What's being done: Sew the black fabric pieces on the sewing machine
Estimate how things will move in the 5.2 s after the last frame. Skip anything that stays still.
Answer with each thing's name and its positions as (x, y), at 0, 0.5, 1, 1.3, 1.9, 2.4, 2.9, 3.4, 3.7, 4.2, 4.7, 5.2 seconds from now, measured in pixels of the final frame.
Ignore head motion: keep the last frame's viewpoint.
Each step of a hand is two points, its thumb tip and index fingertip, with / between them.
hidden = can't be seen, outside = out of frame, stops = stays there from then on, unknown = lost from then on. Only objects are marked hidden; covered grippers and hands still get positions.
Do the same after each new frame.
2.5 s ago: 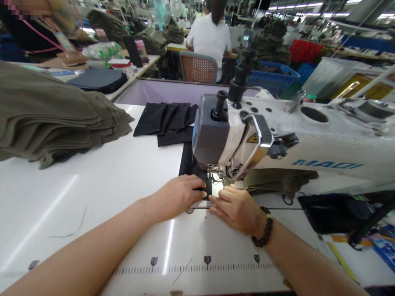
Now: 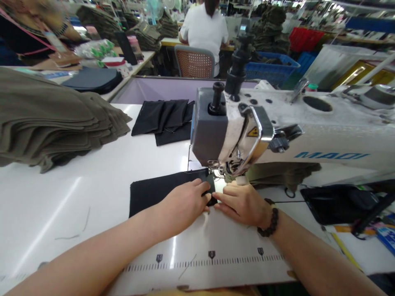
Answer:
folded black fabric piece: (170, 192) (171, 190) (171, 171) (170, 165) (160, 168) (161, 179) (182, 178) (194, 166) stops
right hand: (216, 204)/(215, 198) (213, 208)/(217, 204) (213, 194)/(210, 183) (212, 194)/(211, 183) unknown

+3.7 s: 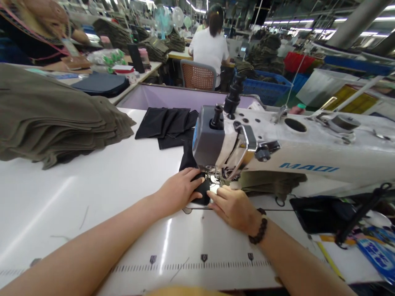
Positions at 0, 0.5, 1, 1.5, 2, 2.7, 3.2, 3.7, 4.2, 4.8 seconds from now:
folded black fabric piece: (193, 171) (193, 170) (192, 170) (192, 171) (192, 171) (190, 166) (188, 155) (187, 155) (187, 156) (167, 193)
left hand: (202, 194)/(204, 180) (202, 191)/(203, 180) (202, 190)/(203, 180) (201, 204)/(203, 196) (202, 203)/(202, 202) (200, 196)/(203, 192) (201, 185)/(200, 186) (201, 185)/(199, 186) (202, 187)/(200, 186) (199, 213)/(199, 215)
right hand: (209, 204)/(208, 195) (210, 202)/(208, 192) (209, 203)/(207, 192) (216, 203)/(206, 198) (215, 210)/(206, 202) (215, 201)/(205, 192) (215, 196)/(206, 187) (215, 196)/(206, 187) (215, 196)/(207, 187) (216, 209)/(210, 210)

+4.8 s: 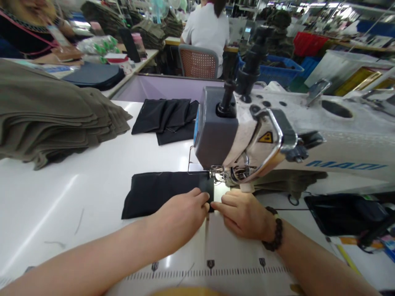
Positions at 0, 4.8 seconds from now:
folded black fabric piece: (168, 192) (159, 143)
left hand: (204, 214)/(203, 216) (157, 186)/(163, 174)

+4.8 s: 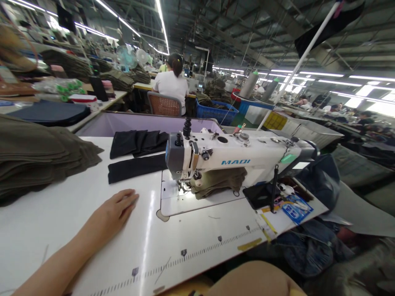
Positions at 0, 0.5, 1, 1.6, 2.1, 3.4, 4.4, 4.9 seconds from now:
black fabric piece with olive reverse side: (221, 179) (218, 179) (214, 179) (213, 179) (213, 177) (145, 244) (163, 241) (159, 244)
left hand: (135, 204)/(138, 196) (135, 204)/(138, 196) (135, 205)/(138, 197) (135, 205)/(138, 197) (134, 205)/(139, 197) (101, 277)/(120, 257) (116, 254)/(126, 241) (113, 260)/(119, 239)

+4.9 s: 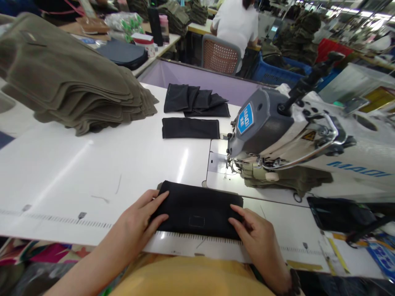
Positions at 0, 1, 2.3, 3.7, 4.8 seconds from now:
black fabric piece with olive reverse side: (200, 210) (196, 208) (200, 212) (196, 206) (213, 168)
left hand: (165, 212)/(169, 193) (165, 212)/(169, 190) (161, 208)/(168, 194) (195, 210)/(195, 188) (220, 173)/(222, 165)
right hand: (233, 218)/(230, 208) (233, 214)/(228, 203) (231, 216)/(230, 206) (200, 220)/(200, 198) (226, 192)/(222, 183)

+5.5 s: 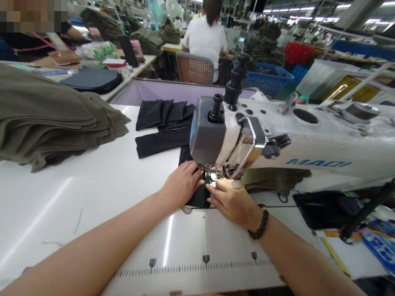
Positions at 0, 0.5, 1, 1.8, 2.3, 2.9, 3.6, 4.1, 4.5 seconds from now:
black fabric piece with olive reverse side: (194, 178) (194, 173) (194, 172) (189, 165) (186, 158) (164, 187) (166, 195) (168, 177) (168, 170)
left hand: (203, 180)/(201, 177) (201, 177)/(203, 169) (201, 175)/(202, 170) (203, 189)/(202, 190) (201, 181)/(201, 181) (202, 205)/(199, 197) (196, 212)/(206, 205) (195, 193)/(205, 185) (197, 182)/(204, 177)
right hand: (209, 198)/(206, 188) (210, 194)/(206, 184) (210, 193)/(206, 186) (208, 197)/(206, 191) (209, 192)/(206, 184) (210, 195)/(207, 192) (208, 209)/(211, 207) (210, 195)/(206, 186) (210, 195)/(208, 188)

